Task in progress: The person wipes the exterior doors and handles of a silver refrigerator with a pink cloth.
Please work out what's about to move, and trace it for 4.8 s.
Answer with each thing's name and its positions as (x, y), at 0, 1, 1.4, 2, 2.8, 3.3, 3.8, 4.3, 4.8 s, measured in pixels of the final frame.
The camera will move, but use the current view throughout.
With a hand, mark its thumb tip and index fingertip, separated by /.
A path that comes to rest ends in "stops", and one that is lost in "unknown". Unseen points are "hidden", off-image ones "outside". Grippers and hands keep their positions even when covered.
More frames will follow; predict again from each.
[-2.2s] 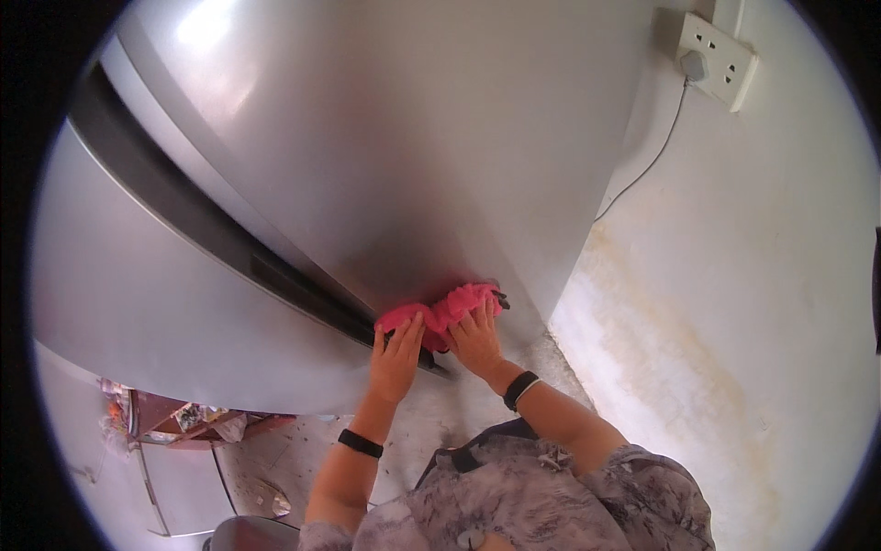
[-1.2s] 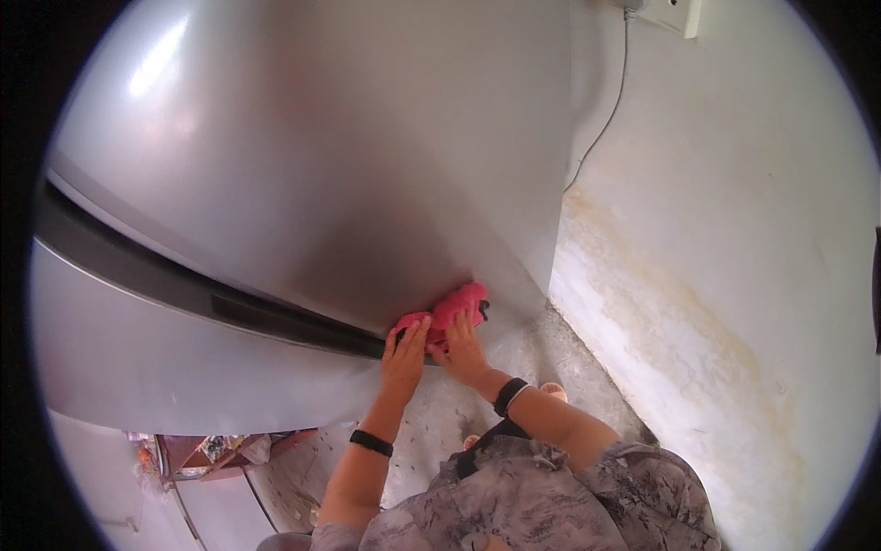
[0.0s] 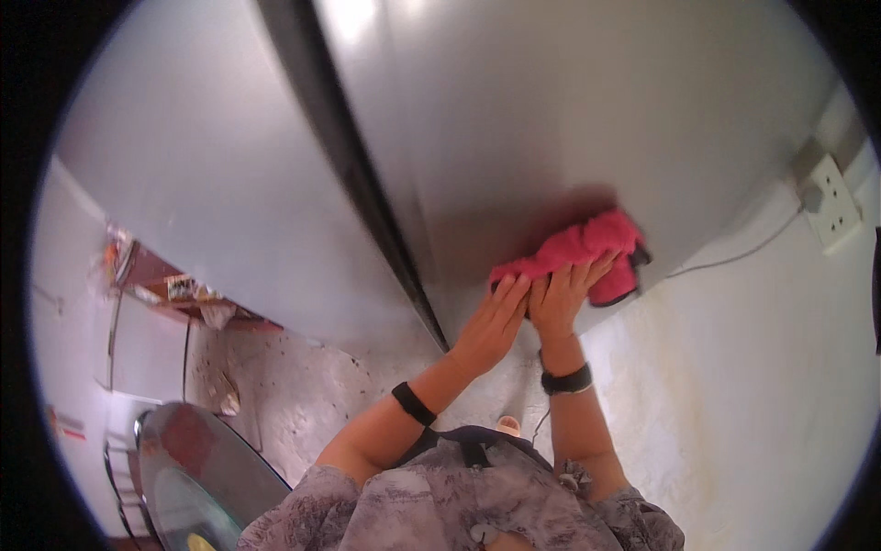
pink cloth with black trim: (575, 255) (476, 317) (506, 206) (480, 246) hidden outside hidden (660, 106) hidden
left hand: (516, 315)/(523, 291) (484, 362)/(490, 356) (496, 322)/(484, 283) (501, 328)/(490, 287) (637, 139)/(659, 9) (518, 69)/outside unknown
right hand: (535, 266)/(556, 248) (481, 340)/(462, 315) (479, 235)/(467, 218) (476, 276)/(453, 262) unknown

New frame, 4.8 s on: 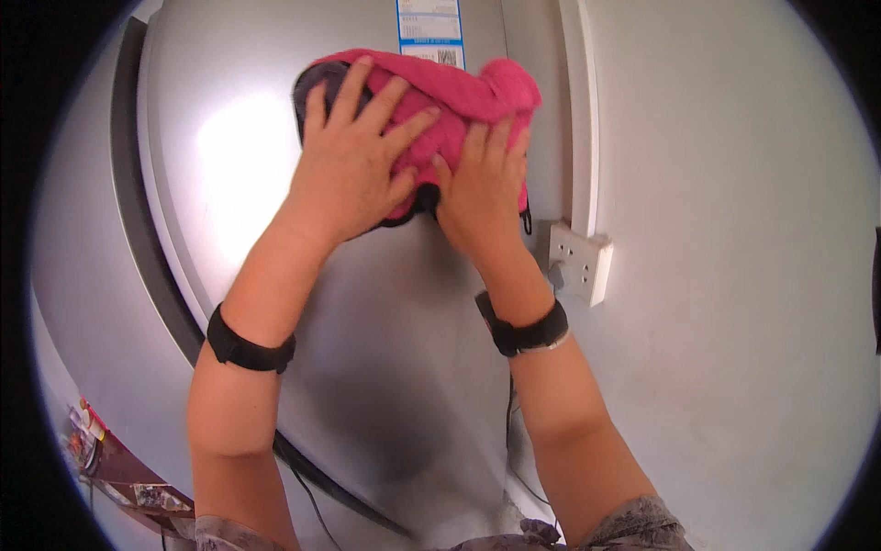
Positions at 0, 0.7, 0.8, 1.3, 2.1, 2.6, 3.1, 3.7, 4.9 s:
pink cloth with black trim: (429, 124) (451, 415) (447, 413) (319, 370) (247, 304) (329, 435) (255, 390) (304, 459) (339, 490)
left hand: (402, 175)/(431, 118) (427, 437)/(442, 416) (414, 438)/(428, 415) (321, 422)/(296, 393) (294, 389)/(244, 356) (366, 469)/(334, 447) (288, 455)/(263, 426) (314, 488)/(304, 474) (322, 499)/(313, 483)
right hand: (432, 171)/(478, 127) (438, 445)/(460, 413) (434, 441)/(455, 406) (320, 404)/(330, 386) (243, 353)/(236, 321) (318, 459)/(314, 436) (268, 424)/(260, 388) (309, 475)/(308, 455) (344, 483)/(338, 475)

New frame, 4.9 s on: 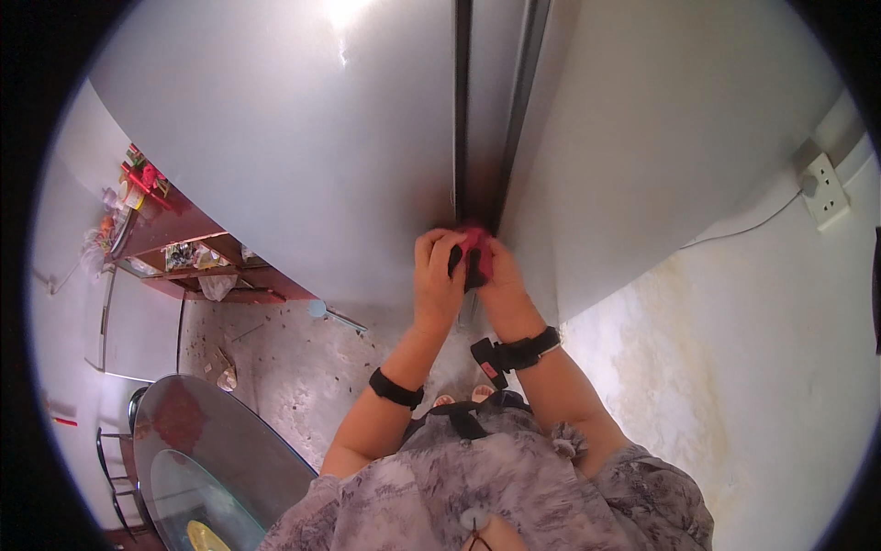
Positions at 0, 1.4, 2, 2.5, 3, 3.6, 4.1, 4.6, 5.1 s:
pink cloth with black trim: (474, 255) (514, 242) (519, 179) (519, 269) (560, 146) (524, 306) (526, 313) (561, 169) (534, 254)
left hand: (455, 262)/(459, 238) (515, 285)/(510, 259) (530, 247)/(518, 217) (525, 289)/(511, 265) (571, 221)/(555, 191) (524, 331)/(514, 316) (505, 321)/(511, 317) (556, 220)/(532, 160) (510, 277)/(498, 254)
right hand: (473, 248)/(468, 235) (523, 266)/(518, 246) (532, 202)/(527, 175) (525, 275)/(511, 260) (557, 185)/(563, 146) (525, 300)/(514, 293) (535, 296)/(525, 288) (617, 203)/(637, 159) (545, 278)/(544, 267)

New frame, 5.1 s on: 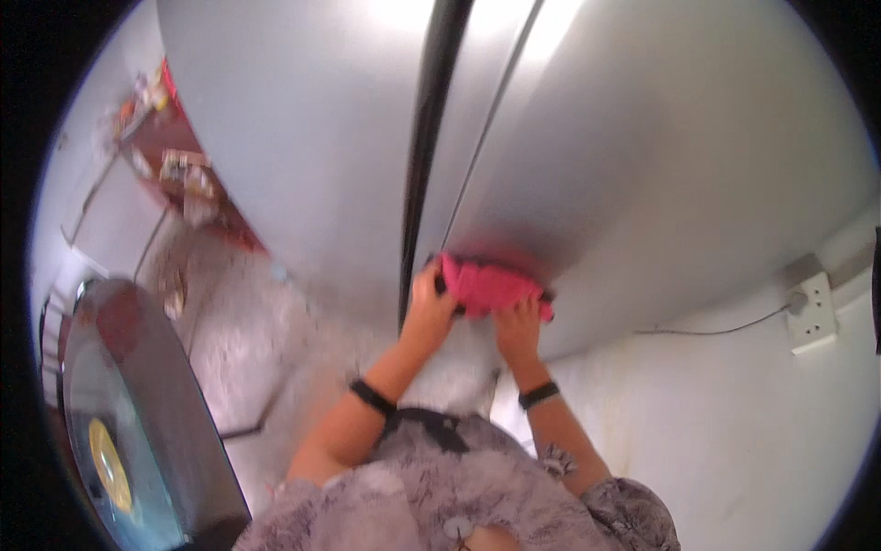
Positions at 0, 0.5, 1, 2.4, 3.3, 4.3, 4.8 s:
pink cloth with black trim: (491, 288) (658, 196) (537, 256) (820, 157) hidden hidden (620, 96)
left hand: (458, 301)/(455, 275) (586, 223)/(623, 190) (488, 271)/(503, 256) (772, 142)/(825, 118) unknown
right hand: (495, 316)/(498, 305) (667, 240)/(700, 224) (528, 279)/(554, 250) (789, 182)/(820, 172) unknown

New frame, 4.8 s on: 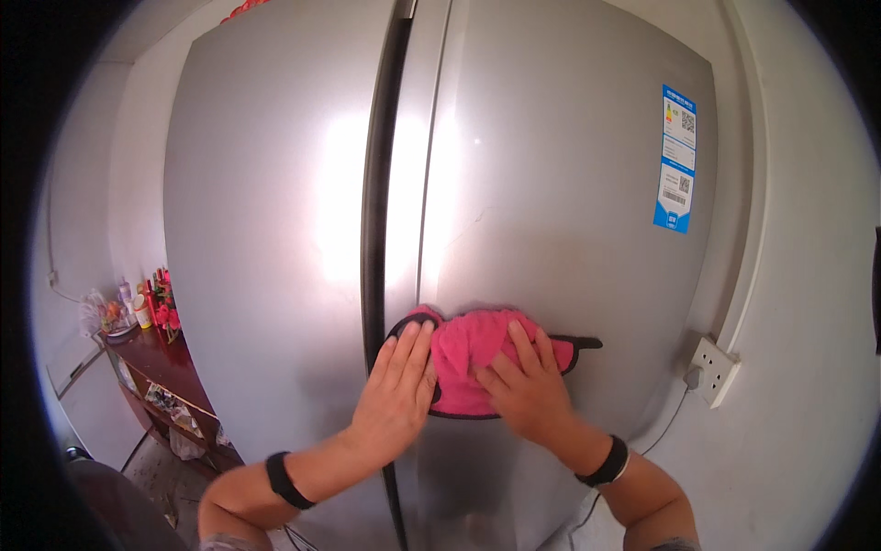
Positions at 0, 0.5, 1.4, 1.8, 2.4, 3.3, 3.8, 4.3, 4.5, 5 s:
pink cloth with black trim: (472, 358) (523, 55) (663, 70) (612, 195) (508, 399) (553, 412) (548, 487) (507, 422) (499, 428) (502, 449)
left hand: (423, 384)/(426, 352) (456, 67)/(477, 24) (643, 88)/(654, 55) (569, 219)/(594, 175) (457, 411)/(482, 377) (526, 439)/(538, 415) (522, 503)/(545, 489) (458, 436)/(470, 410) (445, 450)/(453, 427) (462, 472)/(466, 461)
right hand: (489, 395)/(485, 367) (563, 73)/(541, 45) (677, 93)/(683, 72) (613, 236)/(642, 195) (509, 430)/(527, 398) (565, 426)/(580, 405) (542, 501)/(560, 480) (522, 448)/(528, 417) (494, 442)/(496, 425) (487, 464)/(502, 440)

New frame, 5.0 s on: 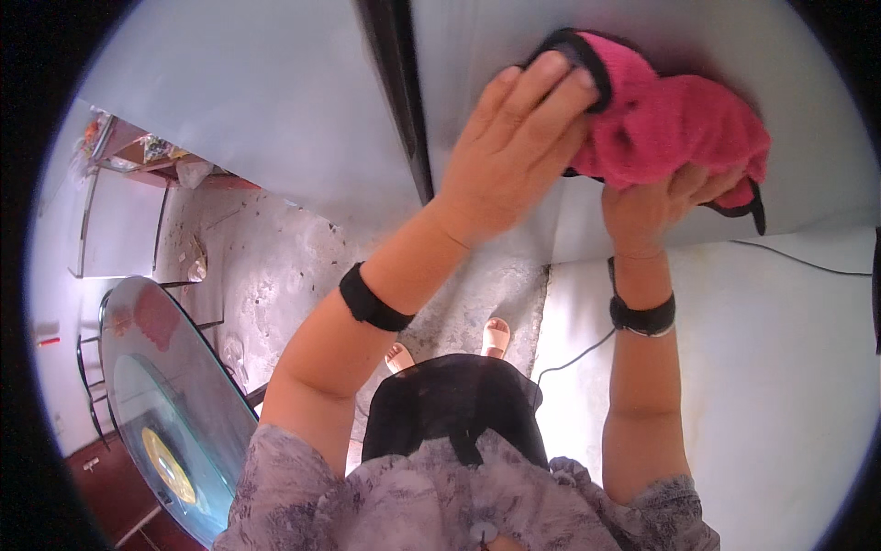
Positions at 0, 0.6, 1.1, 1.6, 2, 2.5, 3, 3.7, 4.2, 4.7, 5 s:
pink cloth with black trim: (658, 124) (561, 179) (525, 215) (493, 232) (494, 238) (476, 210) (484, 248) (480, 244) (511, 238) (501, 237) (491, 245)
left hand: (562, 137)/(579, 116) (499, 179)/(505, 159) (478, 212)/(481, 204) (461, 243)/(466, 236) (468, 252)/(469, 240) (456, 227)/(444, 208) (470, 251)/(475, 246) (459, 244)/(467, 237) (510, 250)/(507, 240) (491, 250)/(504, 243) (475, 257)/(487, 251)
right hand: (611, 137)/(665, 107) (529, 189)/(560, 172) (500, 214)/(514, 207) (486, 236)/(487, 229) (492, 246)/(490, 241) (466, 229)/(458, 220) (482, 263)/(476, 251) (482, 250)/(477, 244) (534, 244)/(530, 239) (526, 256)/(533, 247) (503, 268)/(513, 256)

